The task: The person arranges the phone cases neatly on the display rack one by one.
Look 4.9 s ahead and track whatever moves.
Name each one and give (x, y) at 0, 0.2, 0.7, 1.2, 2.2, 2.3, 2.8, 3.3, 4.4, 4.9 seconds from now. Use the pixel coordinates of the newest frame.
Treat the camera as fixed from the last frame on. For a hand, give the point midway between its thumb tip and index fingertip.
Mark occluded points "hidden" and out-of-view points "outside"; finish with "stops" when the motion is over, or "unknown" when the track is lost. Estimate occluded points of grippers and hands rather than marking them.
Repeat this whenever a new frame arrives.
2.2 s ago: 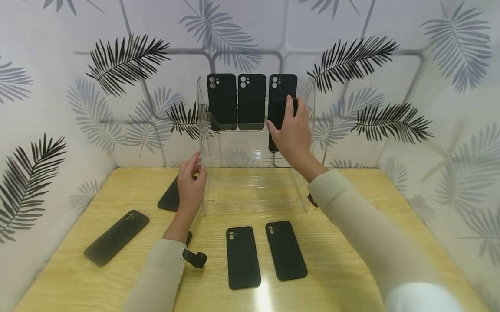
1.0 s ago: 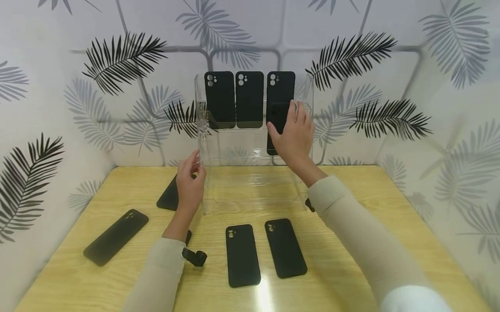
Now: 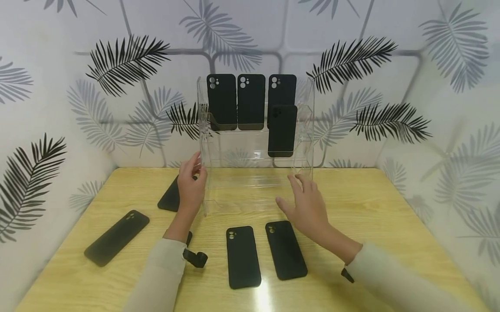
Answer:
black phone case: (286, 250) (286, 250) (286, 250) (284, 249) (277, 227) (275, 221) (269, 183) (258, 153) (253, 131) (253, 131)
right hand: (281, 185) (279, 200) (276, 223) (271, 225) (267, 205) (267, 199) (264, 164) (256, 138) (250, 117) (250, 118)

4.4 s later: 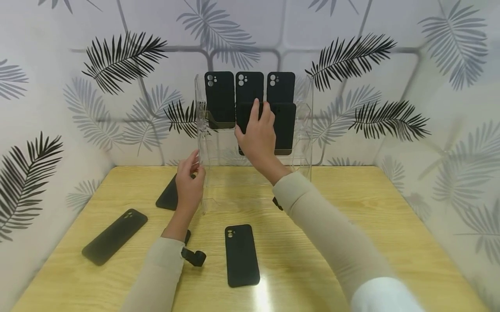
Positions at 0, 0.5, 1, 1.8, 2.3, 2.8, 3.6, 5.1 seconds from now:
black phone case: (242, 256) (242, 256) (242, 256) (242, 256) (242, 256) (242, 256) (242, 257) (236, 201)
right hand: (248, 115) (248, 116) (250, 116) (247, 163) (241, 203) (238, 219) (232, 233) (231, 181)

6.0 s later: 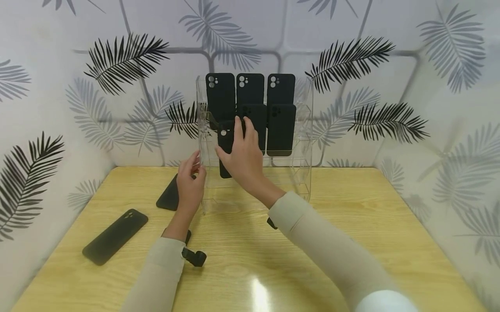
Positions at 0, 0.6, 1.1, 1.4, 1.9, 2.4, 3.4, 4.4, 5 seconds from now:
black phone case: (231, 149) (226, 122) (223, 113) (222, 119) (221, 128) stops
right hand: (230, 133) (225, 108) (224, 100) (222, 104) (219, 114) (218, 118) (218, 118) (289, 135) (307, 150)

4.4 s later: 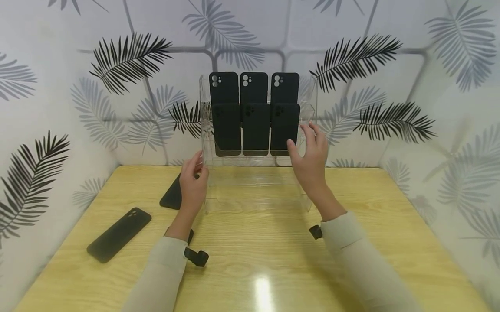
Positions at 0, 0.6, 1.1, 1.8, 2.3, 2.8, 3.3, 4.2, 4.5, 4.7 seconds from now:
black phone case: hidden hidden (179, 248) (179, 248) (170, 258) (171, 257) (174, 253) (227, 208) (242, 194) (250, 187)
left hand: (210, 157) (209, 158) (208, 158) (194, 211) (196, 229) (194, 229) (196, 223) (239, 182) (251, 170) (257, 163)
right hand: (292, 135) (311, 149) stops

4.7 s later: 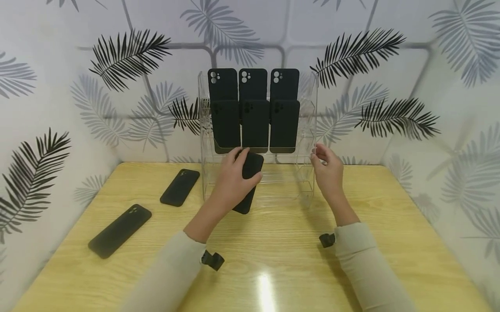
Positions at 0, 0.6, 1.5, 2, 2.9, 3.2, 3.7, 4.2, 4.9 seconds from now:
black phone case: (247, 183) (269, 156) (284, 153) stops
left hand: (256, 160) (276, 134) (290, 135) (290, 136) (269, 146) (244, 152) (200, 158) (197, 167) (201, 171)

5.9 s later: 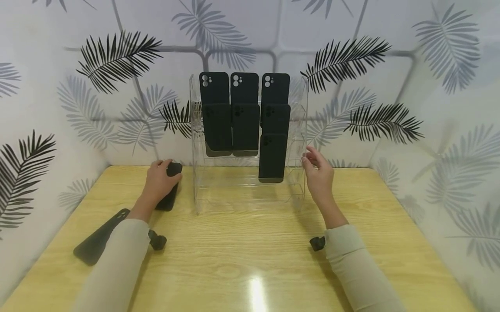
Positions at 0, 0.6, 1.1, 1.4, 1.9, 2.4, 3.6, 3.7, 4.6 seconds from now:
black phone case: (168, 186) (170, 180) (176, 171) (190, 165) (219, 157) (238, 151) (245, 157) stops
left hand: (183, 166) (182, 159) (188, 149) (200, 144) (229, 137) (243, 132) (254, 139) (253, 139) (233, 155)

